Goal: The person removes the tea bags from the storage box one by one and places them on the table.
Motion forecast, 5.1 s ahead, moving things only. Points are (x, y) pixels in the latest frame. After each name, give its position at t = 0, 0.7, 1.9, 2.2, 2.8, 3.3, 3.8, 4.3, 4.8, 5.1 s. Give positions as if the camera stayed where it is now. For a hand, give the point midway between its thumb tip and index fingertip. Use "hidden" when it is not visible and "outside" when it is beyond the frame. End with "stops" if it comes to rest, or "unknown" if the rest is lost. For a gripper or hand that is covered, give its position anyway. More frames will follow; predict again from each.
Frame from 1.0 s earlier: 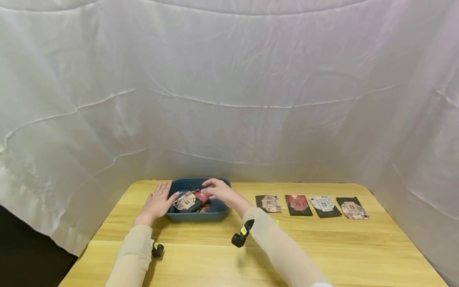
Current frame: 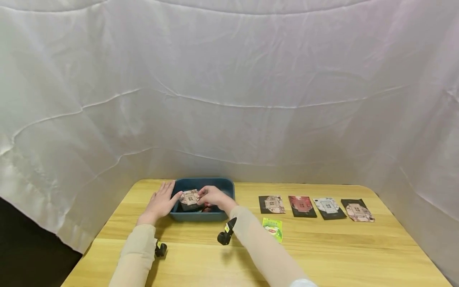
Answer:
beige and black tea bag: (190, 199) (189, 199) (199, 193) (206, 192) (218, 187) (234, 191) (263, 201) (290, 211) (307, 226) (312, 232)
right hand: (198, 199) (200, 199) (210, 196) (214, 188) (223, 184) (240, 187) (268, 197) (294, 206) (311, 221) (315, 228)

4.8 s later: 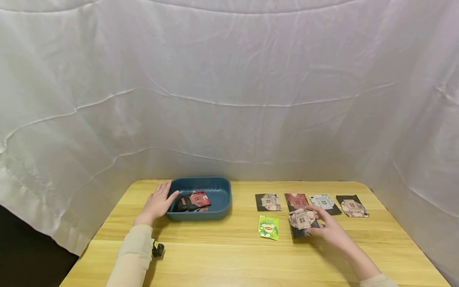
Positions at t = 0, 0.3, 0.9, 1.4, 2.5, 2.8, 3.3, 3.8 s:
beige and black tea bag: (303, 222) (307, 228) stops
right hand: (307, 217) (311, 224) (310, 229) (303, 218) (226, 191) (211, 190) (201, 195) (197, 196)

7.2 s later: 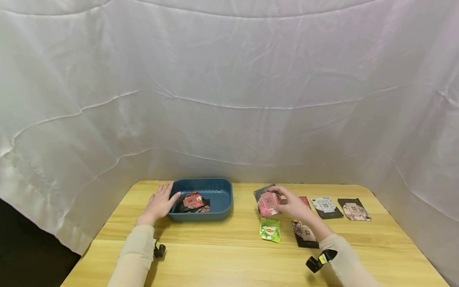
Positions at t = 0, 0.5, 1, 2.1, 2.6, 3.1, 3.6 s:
pinkish-red and black tea bag: (268, 202) (293, 208) (321, 218) (340, 236) stops
right hand: (272, 199) (297, 204) (323, 213) (344, 234) (343, 231) (321, 213) (284, 195)

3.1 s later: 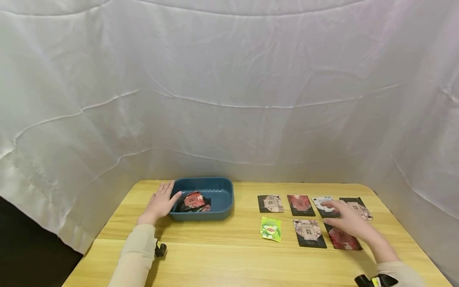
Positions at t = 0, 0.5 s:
right hand: (322, 212) (285, 194)

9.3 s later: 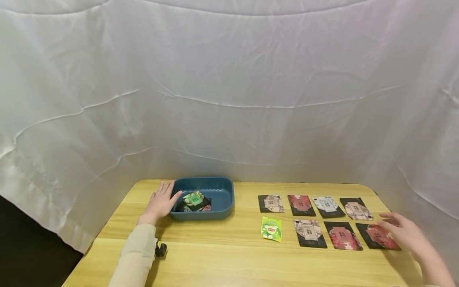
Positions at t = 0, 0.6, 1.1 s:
right hand: (380, 216) (321, 197) (277, 186)

